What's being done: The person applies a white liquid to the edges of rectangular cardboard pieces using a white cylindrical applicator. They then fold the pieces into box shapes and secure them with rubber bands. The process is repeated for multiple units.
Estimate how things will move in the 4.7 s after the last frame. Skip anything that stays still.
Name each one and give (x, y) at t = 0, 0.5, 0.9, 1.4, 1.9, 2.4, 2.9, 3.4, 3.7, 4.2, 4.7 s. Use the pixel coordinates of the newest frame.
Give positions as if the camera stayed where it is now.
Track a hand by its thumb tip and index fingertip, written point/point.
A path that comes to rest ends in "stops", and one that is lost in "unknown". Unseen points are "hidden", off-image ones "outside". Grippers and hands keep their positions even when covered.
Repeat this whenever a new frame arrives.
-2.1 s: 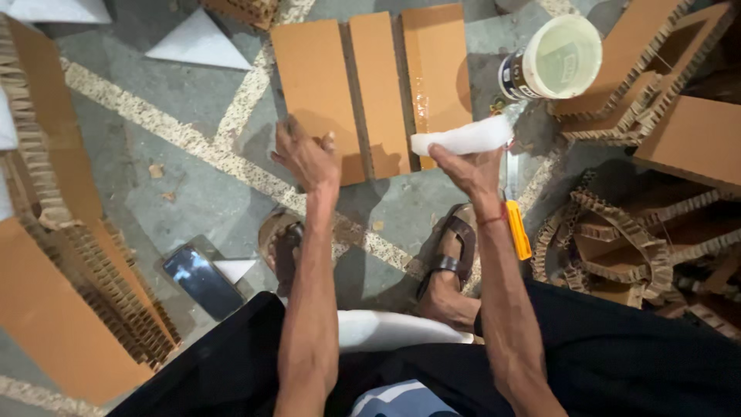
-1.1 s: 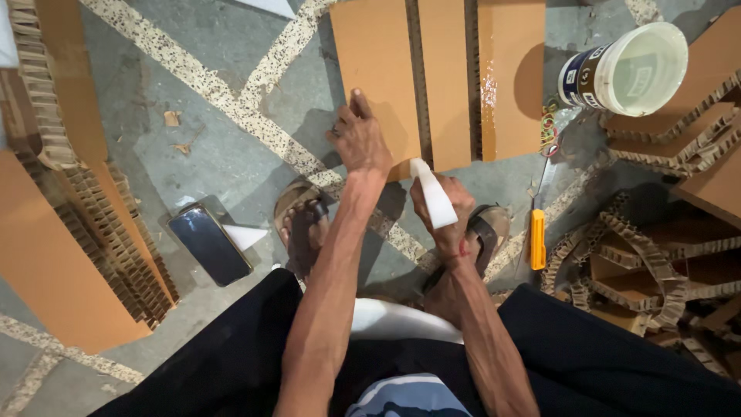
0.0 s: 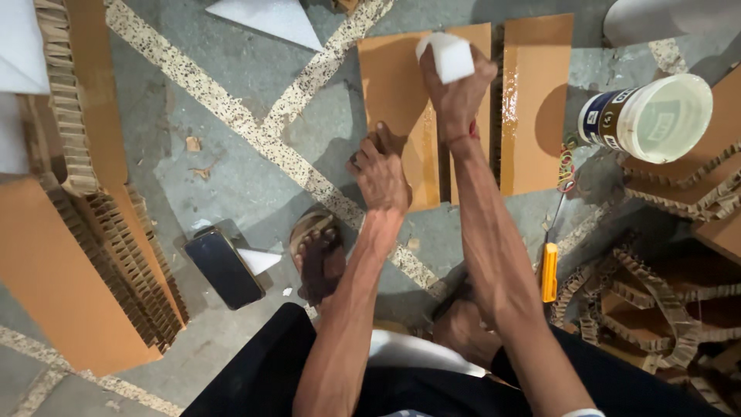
white foam applicator stick: (447, 56) (443, 21) (452, 120) (490, 46) (473, 87) (445, 98) (482, 32) (458, 63) (459, 137) (461, 71) (448, 153)
left hand: (395, 162)/(373, 120) (390, 173)/(375, 124) (399, 176)/(375, 124) (395, 173)/(377, 126) (399, 172)/(377, 126) (401, 183)/(378, 129) (396, 178)/(379, 128) (397, 181)/(377, 128) (406, 188)/(376, 129) (399, 179)/(375, 128) (408, 184)/(376, 131)
right hand: (424, 47)/(439, 45) (424, 30)/(455, 33) (429, 138)/(456, 136) (457, 51)/(470, 48) (451, 120)/(463, 107) (452, 97)/(441, 83) (441, 45)/(453, 33) (427, 86)/(448, 74) (438, 166)/(461, 155) (438, 93)/(452, 89) (436, 155)/(445, 126)

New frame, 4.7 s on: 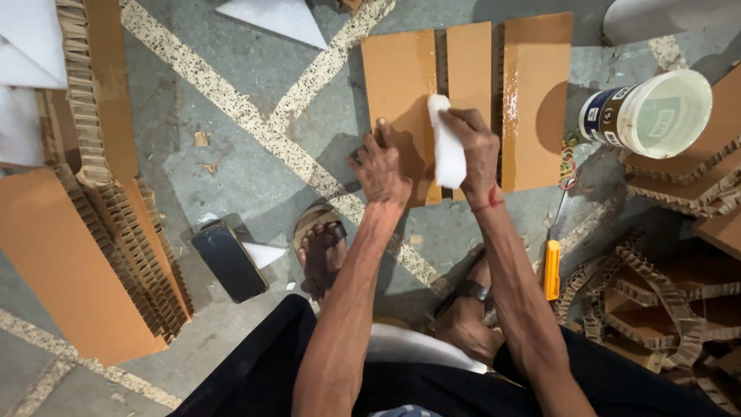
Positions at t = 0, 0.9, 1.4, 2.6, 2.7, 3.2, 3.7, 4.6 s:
white foam applicator stick: (447, 142) (485, 130) (487, 150) (461, 193) (482, 195) (457, 195) (457, 184) (471, 191)
right hand: (435, 145)/(444, 116) (451, 130)/(460, 128) (451, 146)/(462, 138) (448, 204)/(460, 195) (454, 200)/(466, 187) (441, 202)/(452, 194) (434, 189)/(444, 186) (437, 197)/(455, 192)

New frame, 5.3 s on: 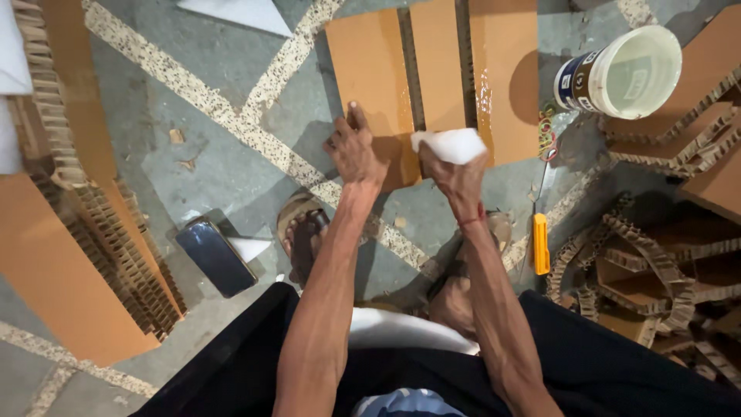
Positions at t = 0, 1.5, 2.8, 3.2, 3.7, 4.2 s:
white foam applicator stick: (449, 145) (416, 68) (733, 61) (682, 84) (448, 44) (403, 13)
right hand: (423, 147)/(432, 143) (397, 77)/(412, 78) (690, 74)/(697, 77) (660, 87)/(651, 99) (417, 47)/(427, 46) (376, 16)/(391, 16)

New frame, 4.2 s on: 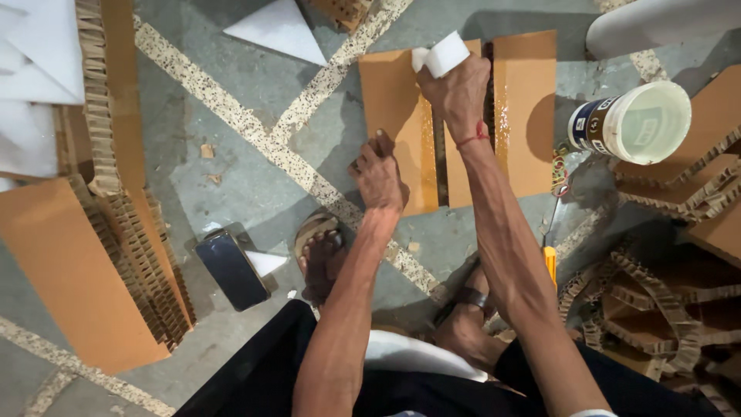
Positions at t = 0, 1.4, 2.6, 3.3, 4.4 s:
white foam applicator stick: (441, 56) (451, 119) (458, 172) (444, 83) (445, 164)
left hand: (395, 178)/(376, 131) (398, 181)/(375, 131) (402, 183)/(378, 129) (399, 179)/(386, 143) (406, 183)/(376, 130)
right hand: (417, 57)/(429, 57) (430, 142)/(450, 140) (441, 190)/(461, 182) (425, 103)/(442, 102) (424, 171)/(441, 168)

